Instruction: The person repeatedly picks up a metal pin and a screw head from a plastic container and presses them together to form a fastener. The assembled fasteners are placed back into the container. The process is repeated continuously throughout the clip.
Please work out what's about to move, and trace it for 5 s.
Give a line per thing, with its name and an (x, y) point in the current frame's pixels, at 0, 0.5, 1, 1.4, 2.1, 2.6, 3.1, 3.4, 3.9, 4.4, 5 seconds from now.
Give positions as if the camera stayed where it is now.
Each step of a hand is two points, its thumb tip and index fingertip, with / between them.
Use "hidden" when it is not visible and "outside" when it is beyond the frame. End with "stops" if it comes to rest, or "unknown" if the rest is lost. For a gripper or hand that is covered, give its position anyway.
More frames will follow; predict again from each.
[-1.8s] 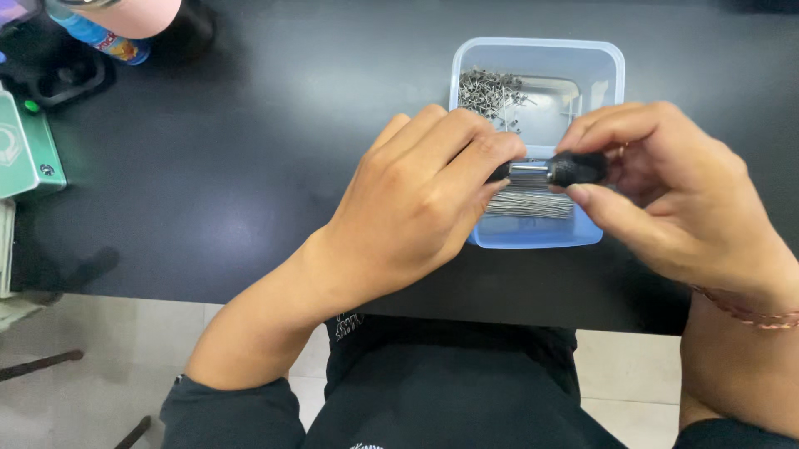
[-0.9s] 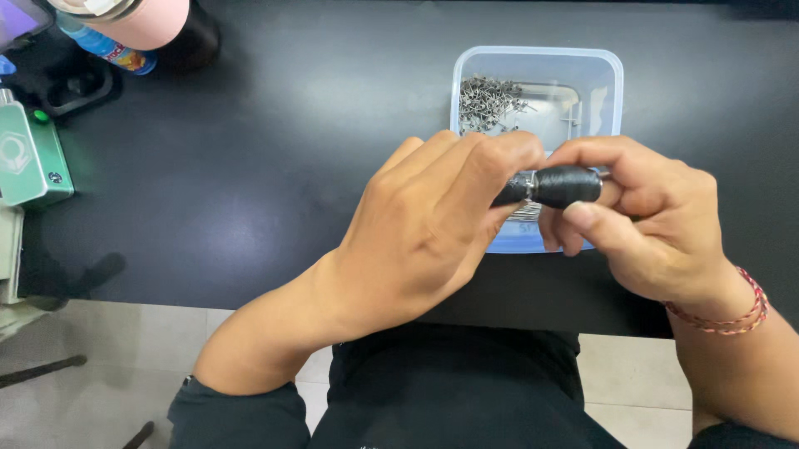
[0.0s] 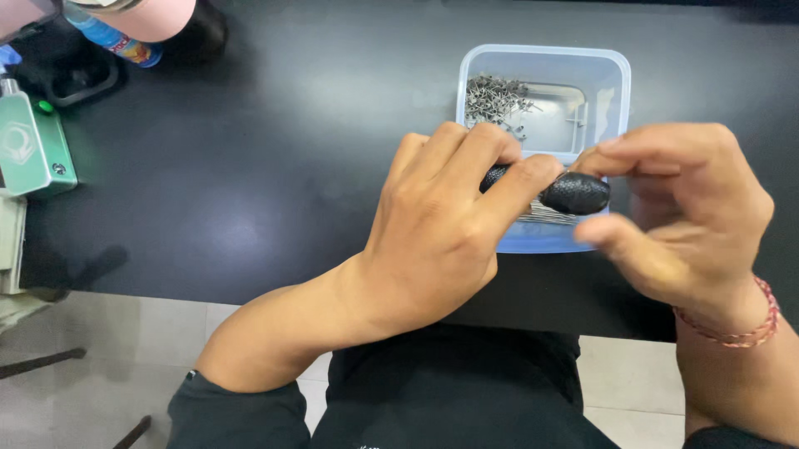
black-handled tool with metal rod: (496, 180) (497, 175) (501, 174) (514, 173) (483, 121) (505, 214) (524, 212) (513, 158) (514, 165) (517, 171) (534, 175)
short black tool cap: (576, 193) (575, 190) (580, 190) (591, 176) hidden hidden (653, 196) (636, 175) (573, 164) (580, 173) (589, 177)
thin metal pin: hidden hidden hidden hidden hidden (562, 201) hidden hidden hidden (541, 172) (549, 175)
left hand: (490, 173)/(547, 163) (492, 169)/(547, 162) (502, 171)/(561, 162) (539, 207)/(560, 43) (475, 127)/(510, 72) (542, 245)/(544, 216) (551, 241)/(580, 208) (524, 177)/(541, 142) (512, 161)/(528, 146) (525, 176)/(536, 147) (524, 153)/(573, 98)
right hand: (584, 238)/(624, 149) (594, 206)/(603, 141) (627, 179)/(586, 147) (566, 205)/(595, 153) (555, 203)/(588, 215) (576, 211)/(546, 210) (572, 194)/(569, 200) (624, 209)/(615, 167) (579, 189)/(591, 163) (585, 213)/(577, 148) (595, 183)/(596, 177)

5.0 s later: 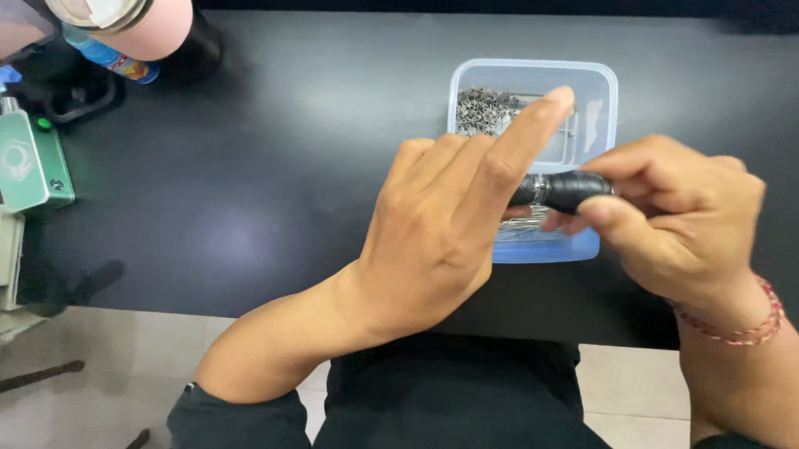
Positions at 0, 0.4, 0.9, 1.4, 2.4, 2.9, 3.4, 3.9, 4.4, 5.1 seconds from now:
black-handled tool with metal rod: (522, 191) (488, 185) (486, 183) (490, 185) (496, 207) (475, 177) (456, 148) (501, 227) (508, 198) (490, 179)
short black tool cap: (578, 191) (578, 196) (578, 198) (578, 199) (587, 247) (630, 198) (630, 216) (630, 235) (632, 203) (571, 178)
thin metal pin: (538, 190) hidden hidden hidden (538, 215) hidden hidden hidden hidden hidden
left hand: (513, 170)/(558, 118) (486, 174)/(539, 170) (481, 179)/(541, 169) (492, 177)/(546, 169) (518, 234)/(541, 147) (468, 145)/(526, 129) (460, 161)/(485, 107) (521, 262)/(531, 224) (509, 203)/(523, 184) (478, 180)/(498, 161)
right hand: (584, 197)/(585, 191) (563, 248)/(600, 178) (572, 241)/(602, 166) (564, 250)/(591, 174) (564, 211)/(548, 202) (565, 175)/(581, 160) (550, 209)/(561, 208) (558, 196)/(541, 216) (600, 195)/(612, 180) (573, 198)/(589, 155)

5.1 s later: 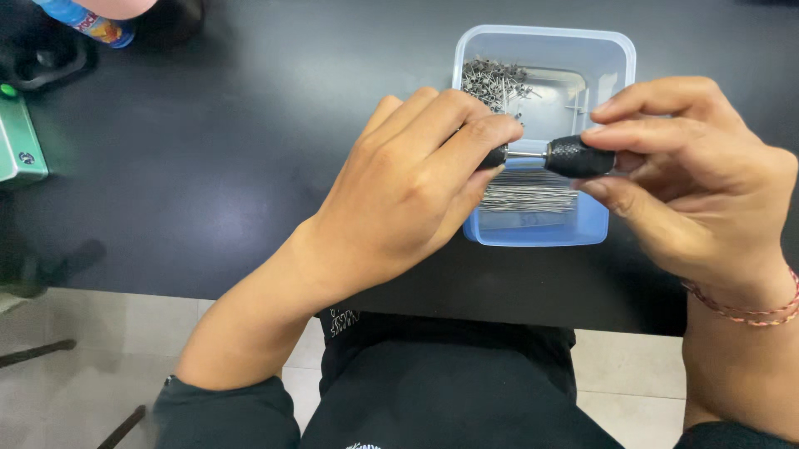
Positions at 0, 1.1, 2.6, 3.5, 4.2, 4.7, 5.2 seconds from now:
black-handled tool with metal rod: (494, 156) (503, 173) (495, 173) (462, 92) (486, 209) (463, 191) (506, 213)
short black tool cap: (581, 156) (590, 180) (594, 188) hidden (636, 211) (641, 207) (624, 200)
thin metal pin: hidden hidden hidden hidden (549, 202) (546, 204) (586, 165)
left hand: (481, 158)/(505, 136) (515, 161)/(570, 153) (480, 162)/(582, 147) (430, 78)/(492, 34) (513, 237)/(525, 201) (508, 231)/(500, 184) (525, 238)/(539, 210)
right hand: (582, 178)/(601, 131) (619, 128)/(600, 244) (631, 134)/(604, 242) (547, 179)/(565, 182) (583, 188)/(584, 195) (568, 183)/(579, 198) (566, 185)/(551, 208)

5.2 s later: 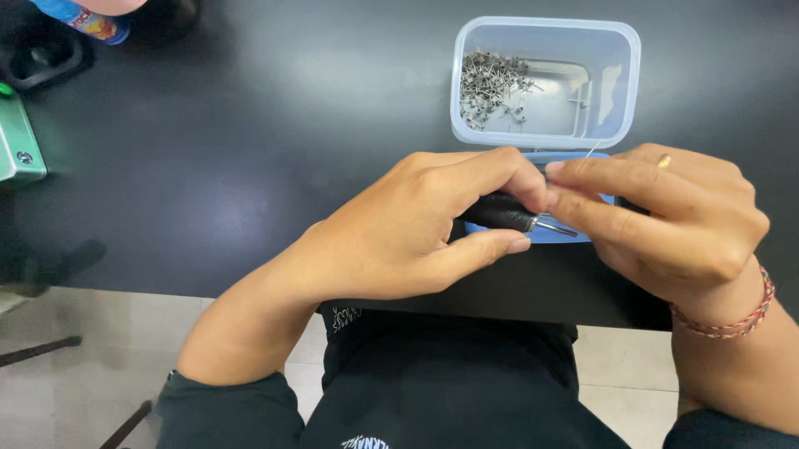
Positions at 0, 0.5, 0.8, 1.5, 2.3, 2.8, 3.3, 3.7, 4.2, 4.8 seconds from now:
black-handled tool with metal rod: (499, 212) (509, 180) (503, 169) (511, 178) (529, 184) (531, 183) (527, 181) (489, 172) (482, 183) (485, 166)
short black tool cap: (621, 197) (605, 190) (585, 167) (561, 173) (582, 181) (580, 182) (583, 183) (582, 187) (671, 172) (614, 213)
thin metal pin: (582, 162) (514, 126) (518, 148) (526, 192) (534, 224) (535, 211) (544, 180) (538, 181) (530, 182) hidden
left hand: (519, 238)/(534, 208) (494, 156)/(512, 166) (470, 155)/(507, 153) (498, 183)/(527, 158) (499, 145)/(568, 91) (494, 145)/(579, 96) (487, 149)/(567, 86) (506, 166)/(548, 154) (514, 214)/(543, 83) (521, 152)/(570, 132)
right hand: (562, 183)/(547, 206) (594, 215)/(602, 183) (599, 181)/(608, 151) (597, 180)/(568, 201) (621, 143)/(585, 232) (619, 142)/(606, 249) (625, 149)/(593, 231) (551, 220)/(596, 158) (639, 187)/(704, 162) (539, 218)/(578, 183)

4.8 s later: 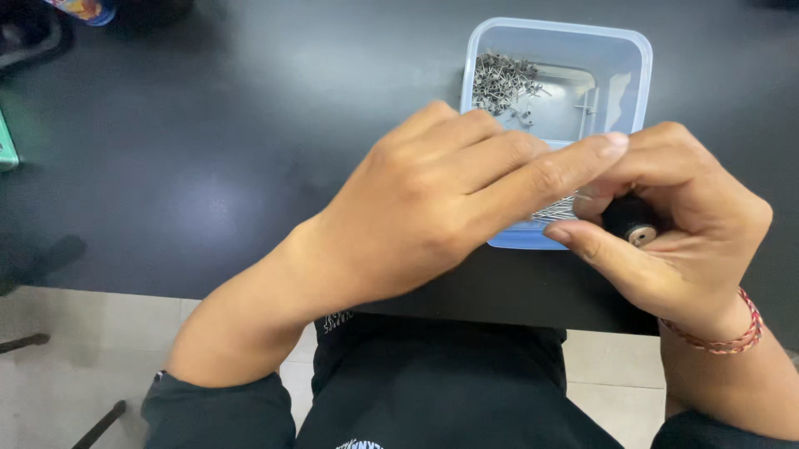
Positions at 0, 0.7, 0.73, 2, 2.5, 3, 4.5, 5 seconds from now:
black-handled tool with metal rod: (505, 170) (506, 152) (506, 151) (537, 188) (587, 144) (551, 160) (575, 176) (566, 175)
short black tool cap: (630, 221) hidden hidden (675, 190) (658, 153) (592, 160) (632, 178) (621, 177)
thin metal pin: hidden hidden hidden hidden (610, 69) (569, 96) (592, 172) (582, 172)
left hand: (542, 157)/(601, 140) (493, 145)/(545, 107) (492, 146)/(545, 106) (536, 192)/(559, 175) (560, 128)/(604, 122) (533, 146)/(573, 136) (599, 156)/(637, 78) (587, 154)/(630, 84)
right hand: (553, 223)/(594, 189) (565, 201)/(586, 227) (562, 201)/(588, 226) (622, 168)/(633, 137) (690, 172)/(688, 140) (594, 173)/(614, 149) (651, 181)/(608, 182) (630, 187)/(594, 189)

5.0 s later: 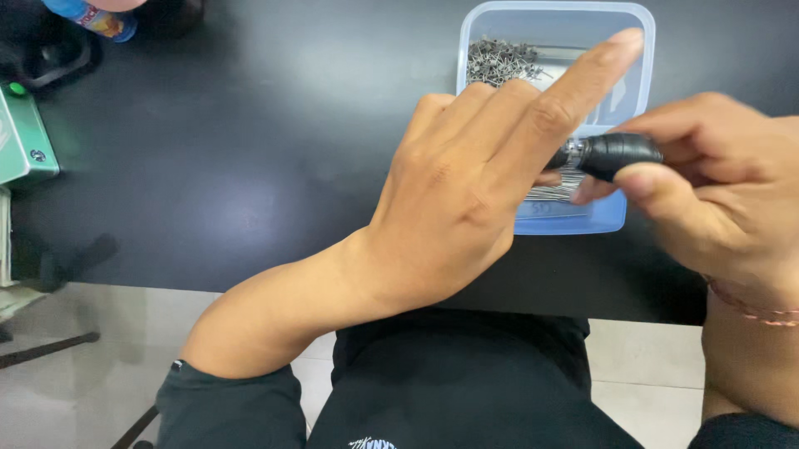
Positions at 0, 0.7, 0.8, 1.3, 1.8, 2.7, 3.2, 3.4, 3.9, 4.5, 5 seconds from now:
black-handled tool with metal rod: (557, 156) (541, 157) (513, 162) (487, 69) (495, 104) (527, 191) (527, 145) (529, 146) (535, 158) (550, 164) (515, 153)
short black tool cap: (619, 156) (628, 162) (636, 167) hidden hidden hidden (607, 155) (614, 148) (606, 162) (612, 165) (618, 168)
thin metal pin: hidden hidden hidden hidden hidden hidden hidden hidden (574, 215) (566, 159) (571, 167)
left hand: (580, 134)/(613, 57) (552, 184)/(615, 41) (548, 201)/(579, 19) (474, 59)/outside (496, 123)/(536, 50) (552, 216)/(584, 188) (497, 128)/(533, 126) (500, 138)/(540, 124) (535, 162)/(564, 131) (539, 137)/(583, 92) (537, 136)/(581, 111)
right hand: (625, 166)/(594, 171) (592, 201)/(631, 135) (595, 195)/(637, 144) (575, 193)/(586, 211) (575, 176)/(596, 187) (585, 163)/(580, 192) (611, 167)/(651, 98) (623, 167)/(644, 137) (604, 211)/(607, 142) (603, 202)/(630, 138) (597, 199)/(632, 144)

